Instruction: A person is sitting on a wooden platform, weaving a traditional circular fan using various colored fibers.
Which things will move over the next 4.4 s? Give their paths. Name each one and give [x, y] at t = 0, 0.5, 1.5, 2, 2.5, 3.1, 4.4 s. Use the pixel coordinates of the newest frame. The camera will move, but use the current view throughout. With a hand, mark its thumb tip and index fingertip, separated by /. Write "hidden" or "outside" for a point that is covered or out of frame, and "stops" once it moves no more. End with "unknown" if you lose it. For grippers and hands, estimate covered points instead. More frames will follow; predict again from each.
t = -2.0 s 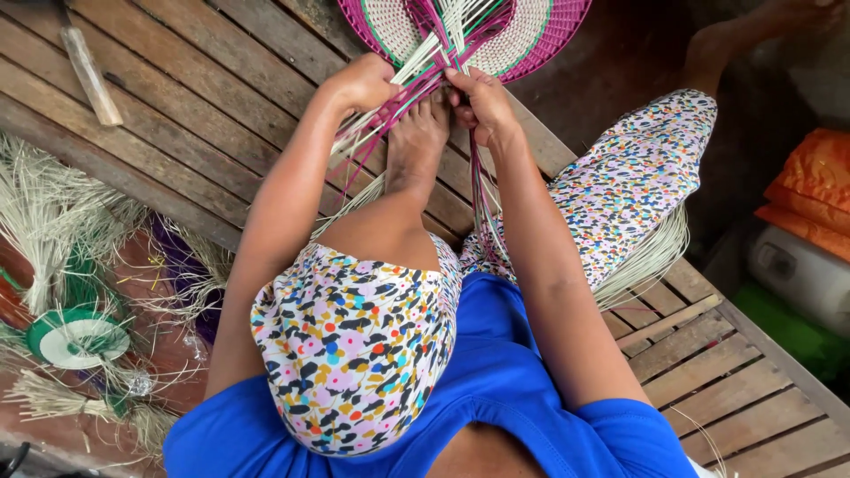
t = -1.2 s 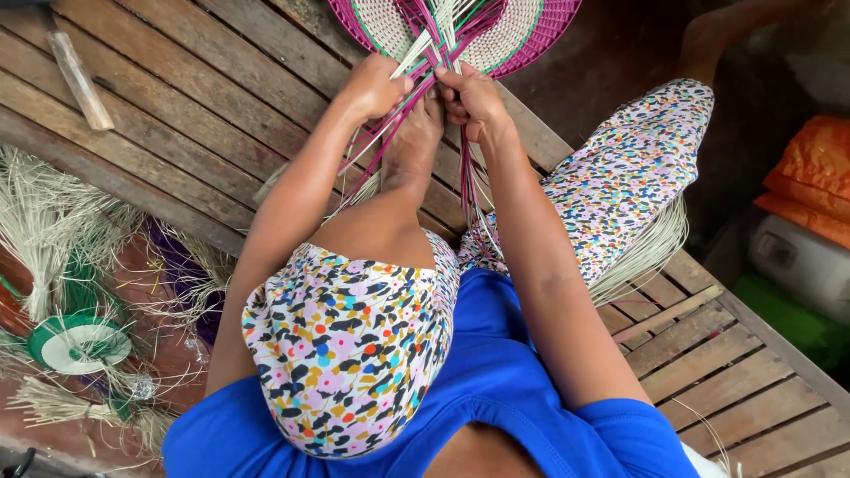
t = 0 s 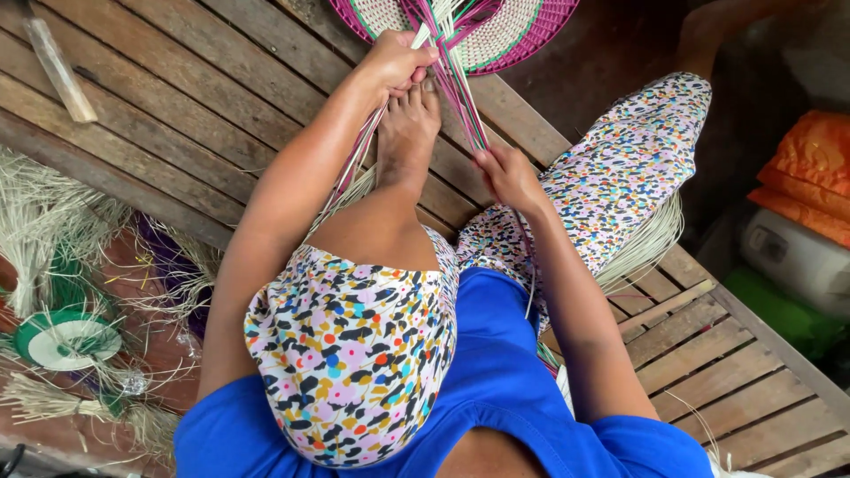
right hand: [481, 154]/[479, 171] [487, 85]/[485, 72] [468, 63]/[466, 72] [467, 98]/[465, 107] [442, 61]/[447, 79] [457, 128]/[453, 134] [445, 53]/[439, 75]

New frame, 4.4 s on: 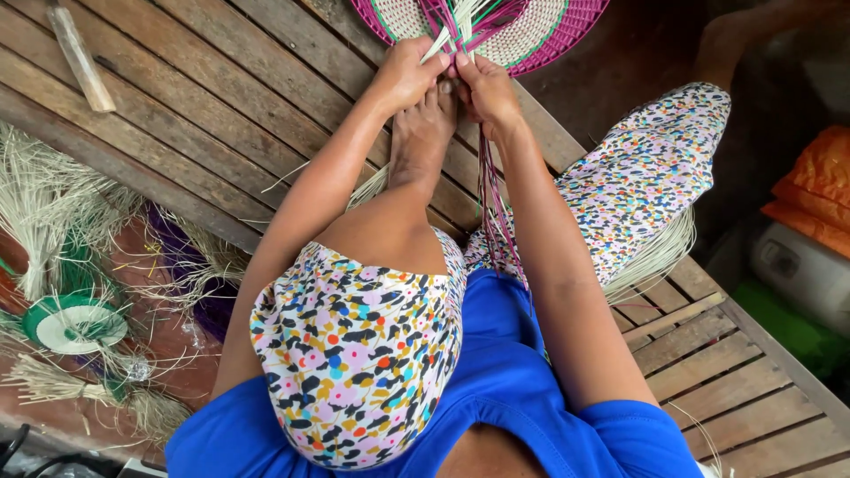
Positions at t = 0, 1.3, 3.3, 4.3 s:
left hand: [440, 62]/[444, 68] [390, 78]/[401, 60] [414, 12]/[420, 21] [446, 46]/[426, 20]
right hand: [462, 54]/[455, 75] [456, 58]/[455, 63] stops

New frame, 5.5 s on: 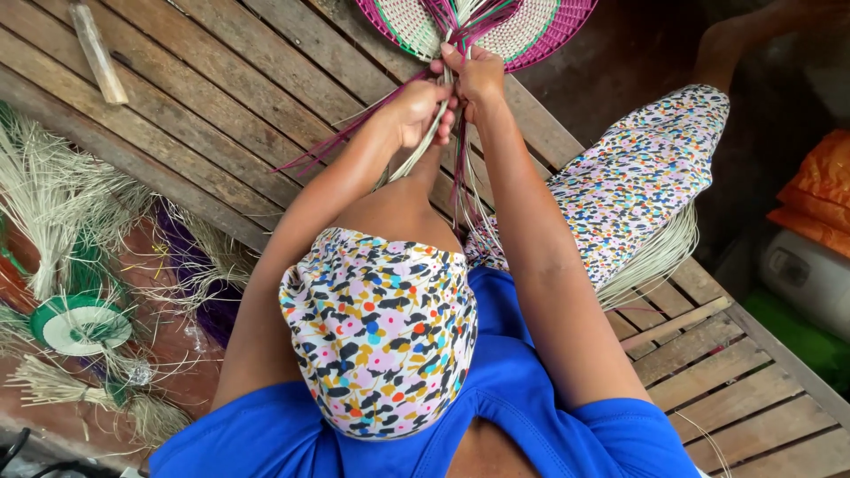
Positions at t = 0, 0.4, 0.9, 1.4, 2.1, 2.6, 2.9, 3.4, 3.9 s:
left hand: [449, 85]/[449, 106] [466, 42]/[465, 3] [346, 85]/[361, 91] [415, 56]/[414, 13] [458, 37]/[431, 80] [438, 51]/[432, 71] [430, 66]/[424, 77] [416, 76]/[402, 62] [449, 43]/[451, 57]
right hand: [447, 46]/[447, 53] [453, 57]/[451, 61] [448, 52]/[445, 59] [456, 51]/[456, 67] [452, 55]/[452, 68] [456, 54]/[455, 74] [454, 57]/[452, 72] [453, 57]/[450, 72] [454, 80]/[454, 96]

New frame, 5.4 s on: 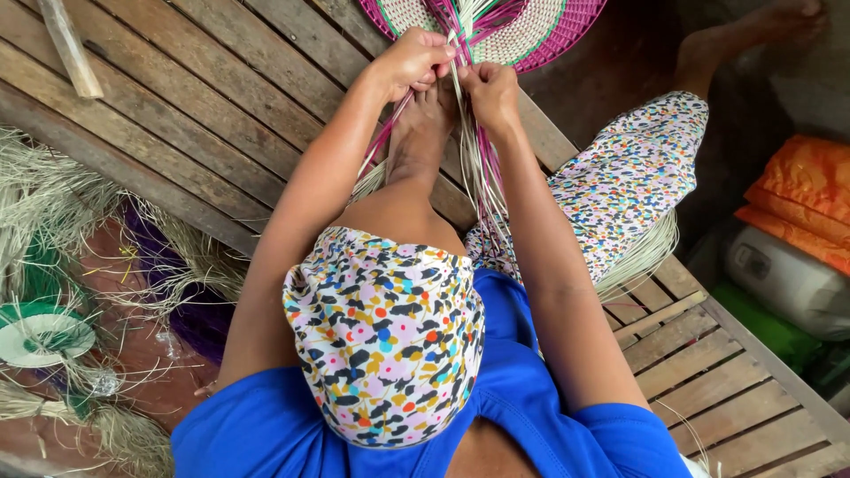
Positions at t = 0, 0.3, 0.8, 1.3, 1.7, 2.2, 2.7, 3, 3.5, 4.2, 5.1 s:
right hand: [463, 75]/[464, 90] [469, 79]/[468, 98] [466, 81]/[464, 96] [484, 36]/[485, 55] [462, 96]/[472, 112] [468, 59]/[468, 67] [464, 75]/[473, 74] [407, 128]/[412, 112] [462, 42]/[467, 67] [464, 55]/[460, 65] [460, 74]/[460, 86]

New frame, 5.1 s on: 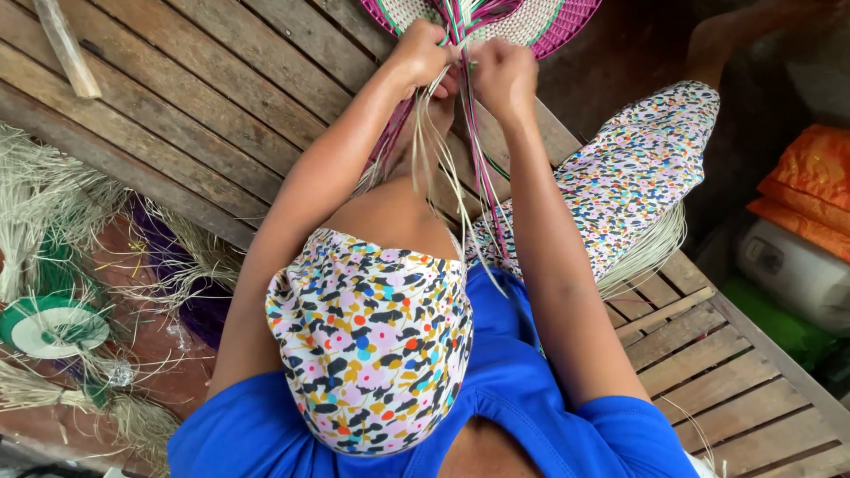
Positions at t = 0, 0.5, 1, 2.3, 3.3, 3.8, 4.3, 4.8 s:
left hand: [455, 55]/[455, 61] [449, 53]/[448, 51] [454, 59]/[459, 53] [456, 57]/[451, 60] [442, 41]/[442, 46] [440, 53]/[428, 56] [291, 146]/[281, 140] [441, 67]/[440, 55]
right hand: [469, 64]/[469, 77] [465, 34]/[475, 41] [448, 38]/outside [472, 63]/[472, 74] [468, 93]/[465, 112] [458, 37]/[454, 59] [456, 49]/[454, 58] [455, 50]/[456, 60]

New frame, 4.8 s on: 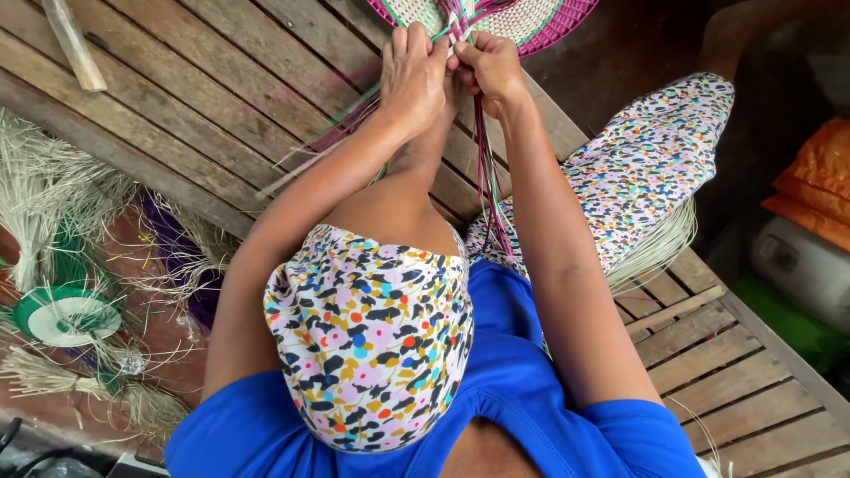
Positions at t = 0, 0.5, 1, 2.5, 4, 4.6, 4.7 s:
left hand: [444, 60]/[443, 47] [439, 42]/[435, 50] [430, 41]/[426, 51] [366, 95]/[362, 103] [458, 59]/[459, 80] [459, 18]/[472, 16] [430, 35]/[443, 34]

